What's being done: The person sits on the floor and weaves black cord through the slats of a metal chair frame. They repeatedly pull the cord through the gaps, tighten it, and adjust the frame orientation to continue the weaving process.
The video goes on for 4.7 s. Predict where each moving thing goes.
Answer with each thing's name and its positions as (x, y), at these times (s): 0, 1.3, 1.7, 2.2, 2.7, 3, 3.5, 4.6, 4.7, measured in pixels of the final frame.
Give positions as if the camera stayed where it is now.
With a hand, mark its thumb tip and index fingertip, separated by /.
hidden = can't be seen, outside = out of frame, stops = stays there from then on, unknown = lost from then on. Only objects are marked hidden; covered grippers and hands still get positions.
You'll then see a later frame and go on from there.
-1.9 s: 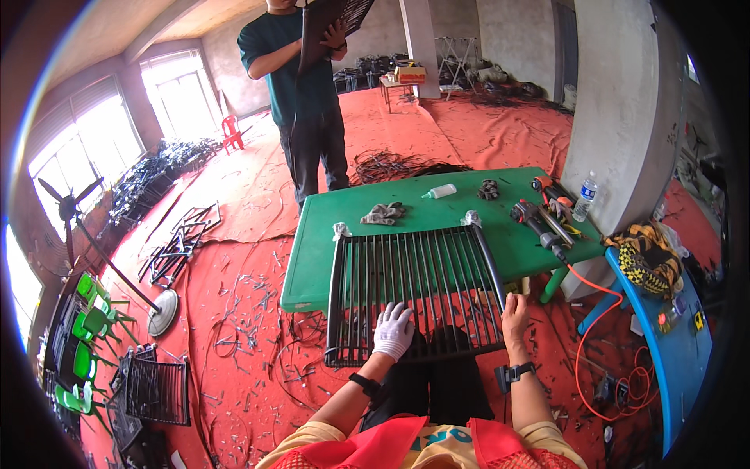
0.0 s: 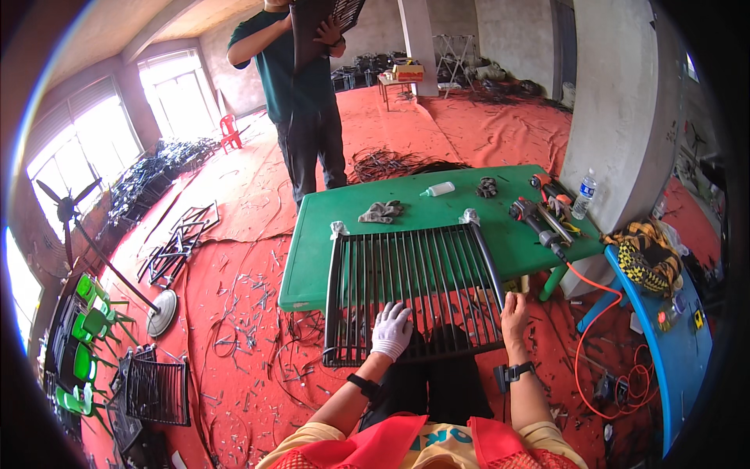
right hand: (508, 293)/(509, 296) (508, 293)/(508, 297) (509, 293)/(509, 296) (508, 293)/(508, 297) (508, 293)/(508, 298) (509, 293)/(510, 296) (510, 293)/(510, 297) (534, 289)/(525, 295) (539, 284)/(530, 289)

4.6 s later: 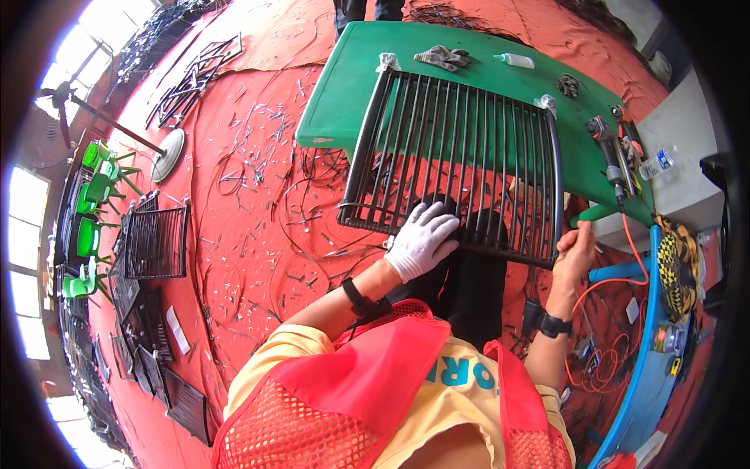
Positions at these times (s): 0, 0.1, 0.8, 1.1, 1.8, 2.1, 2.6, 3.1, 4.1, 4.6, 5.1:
black slatted metal chair frame: (459, 158) (458, 159) (469, 162) (473, 161) (476, 168) (473, 163) (471, 165) (472, 164) (482, 173) (463, 162) (459, 160)
thin black cord: hidden hidden (603, 299) (548, 259) (538, 248) (507, 223) (504, 220) (502, 217) (553, 243) (492, 212) (343, 215)
left hand: (454, 245)/(457, 222) (447, 249)/(452, 227) (345, 236)/(344, 218) (333, 208)/(330, 199) (377, 217)/(383, 222) (377, 216)/(386, 218) (381, 212)/(388, 216) (380, 212)/(391, 214) (368, 207)/(384, 213) (297, 214)/(301, 207) (333, 216)/(358, 204)
right hand: (590, 222)/(578, 222) (600, 222)/(588, 220) (651, 278)/(642, 258) (549, 254)/(543, 252) (543, 252)/(539, 251) (510, 230)/(512, 229) (506, 227)/(510, 227) (508, 227)/(511, 227) (560, 249)/(555, 249) (501, 219)/(501, 214) (348, 215)/(353, 213)

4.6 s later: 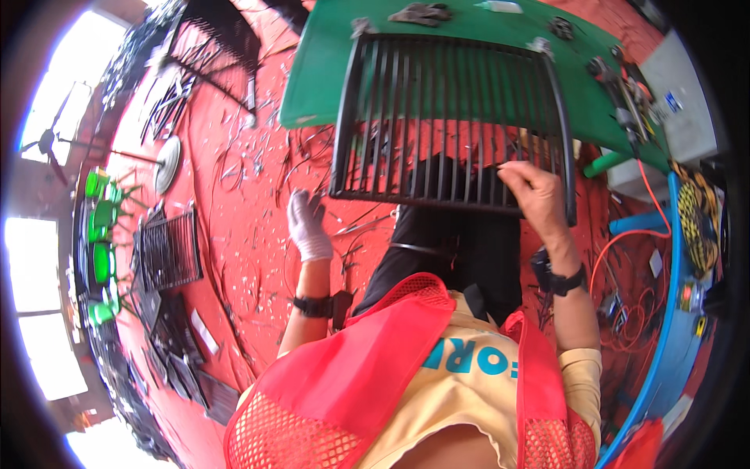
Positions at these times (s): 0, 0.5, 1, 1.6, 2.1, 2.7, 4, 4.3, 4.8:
black slatted metal chair frame: (455, 117) (451, 116) (430, 82) (529, 85) (522, 108) (376, 33) (444, 108) (443, 107) (438, 110)
thin black cord: (495, 168) (338, 191) hidden hidden hidden hidden hidden hidden (468, 214)
left hand: (293, 198)/(297, 191) (331, 194)/(355, 178) (308, 112)/(310, 96) (621, 225)/(674, 175) (635, 259)/(660, 226) unknown
right hand: (505, 174)/(504, 169) (343, 191)/(348, 188) (476, 199)/(493, 168) (374, 164)/(383, 149) (404, 225)/(407, 201) (446, 194)/(420, 187) (567, 188)/(554, 190) (558, 199)/(545, 206) (488, 197)/(479, 210)

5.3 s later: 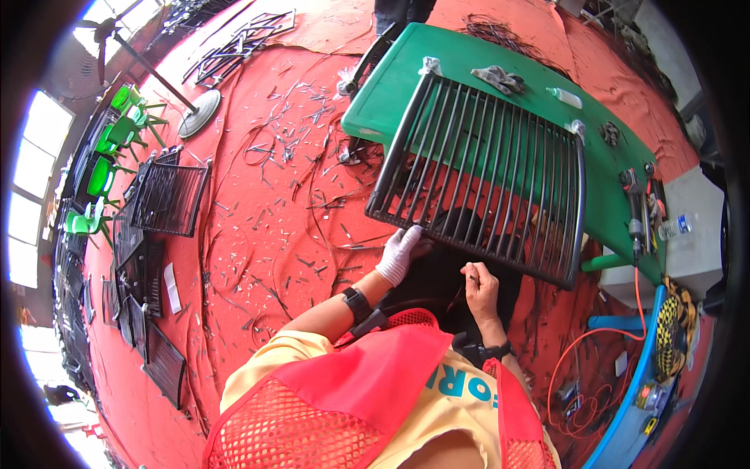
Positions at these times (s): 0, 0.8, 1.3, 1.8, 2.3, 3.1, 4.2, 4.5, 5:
black slatted metal chair frame: (490, 174) (487, 172) (488, 149) (515, 94) (627, 234) (506, 186) (503, 177) stops
left hand: (414, 227)/(421, 229) (406, 215)/(416, 211) (394, 164)/(395, 148) (506, 50)/(492, 8) (599, 334)/(644, 304) (521, 307)/(529, 296) (485, 267)/(492, 245) (488, 273)/(495, 245) (489, 275)/(496, 247)
right hand: (467, 264)/(468, 271) (477, 260)/(471, 261) (521, 261)/(507, 258) (456, 243)/(434, 249) (557, 316)/(541, 306) (580, 280)/(574, 273) (576, 270)/(579, 260) stops

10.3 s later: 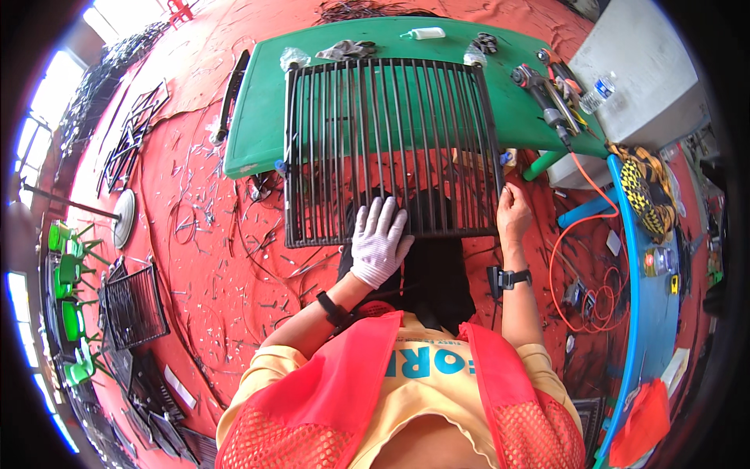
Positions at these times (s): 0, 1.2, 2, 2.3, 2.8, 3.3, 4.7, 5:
left hand: (408, 237)/(404, 211) (416, 241)/(412, 215) outside/(426, 444) (372, 456)/(438, 407) (431, 396)/(460, 359) (429, 219)/(415, 184) (396, 202)/(391, 182) (400, 201)/(399, 181)
right hand: (506, 188)/(508, 184) (512, 187)/(514, 182) (516, 186)/(517, 181) (515, 186)/(516, 181) (514, 186)/(516, 180) (508, 191)/(510, 187) (500, 192)/(485, 201) (537, 219)/(509, 223)

